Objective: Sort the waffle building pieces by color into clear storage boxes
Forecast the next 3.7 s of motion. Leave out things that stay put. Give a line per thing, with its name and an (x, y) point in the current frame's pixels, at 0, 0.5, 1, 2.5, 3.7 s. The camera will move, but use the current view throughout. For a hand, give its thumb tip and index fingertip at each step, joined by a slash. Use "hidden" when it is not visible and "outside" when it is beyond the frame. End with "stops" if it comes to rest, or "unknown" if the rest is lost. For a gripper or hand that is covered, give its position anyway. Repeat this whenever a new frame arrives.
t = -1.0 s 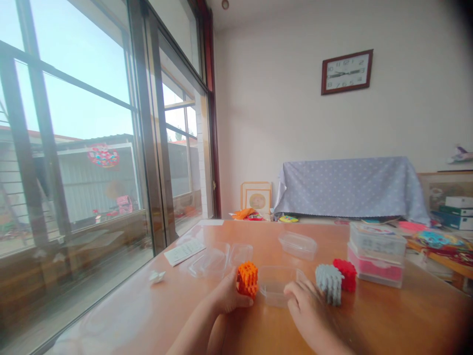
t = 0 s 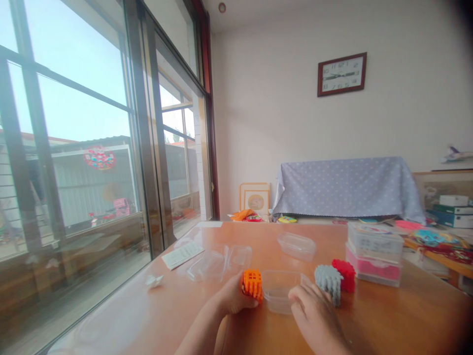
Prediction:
stack of orange waffle pieces: (252, 285) (253, 283) (255, 287) (261, 290) (261, 290)
left hand: (257, 308)/(257, 288) (263, 302)/(257, 281) (256, 286)/(248, 270) (250, 290)/(251, 264) (300, 300)/(298, 275)
right hand: (301, 305)/(294, 305) (302, 296)/(297, 298) (300, 291)/(298, 295) (327, 300)/(330, 320) (328, 300)/(334, 320)

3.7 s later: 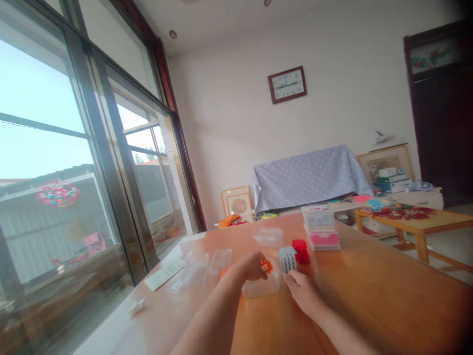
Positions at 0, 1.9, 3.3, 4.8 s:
orange waffle piece: (266, 265) (269, 279) stops
orange waffle piece: hidden hidden (256, 259) (268, 276)
left hand: (266, 281)/(265, 262) (274, 272)/(270, 266) (260, 270)/(257, 257) (269, 281)/(264, 273)

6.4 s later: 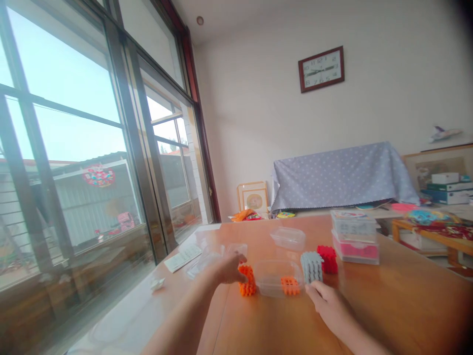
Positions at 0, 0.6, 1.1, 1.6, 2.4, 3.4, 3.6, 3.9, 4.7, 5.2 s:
orange waffle piece: (245, 269) (245, 268) (282, 268) (291, 279) (291, 279) (291, 279) hidden hidden hidden hidden
orange waffle piece: hidden hidden hidden hidden (245, 274) (274, 265) (289, 273) (290, 277) stops
orange waffle piece: hidden hidden hidden hidden hidden hidden hidden hidden (245, 272) (263, 261)
left hand: (244, 283)/(247, 263) (244, 280)/(247, 263) (282, 281)/(280, 264) (287, 276)/(284, 267) (251, 270)/(251, 257) (275, 275)/(275, 261) (289, 284)/(287, 267) (287, 278)/(286, 267) (244, 285)/(247, 267) (264, 272)/(264, 259)

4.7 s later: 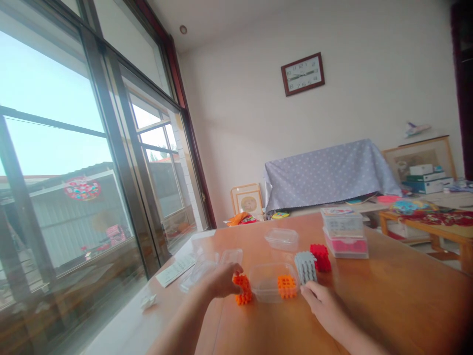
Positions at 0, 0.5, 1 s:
orange waffle piece: (240, 280) (258, 267) (286, 277)
left hand: (240, 295)/(242, 274) (260, 278)/(259, 264) (290, 289)/(286, 273)

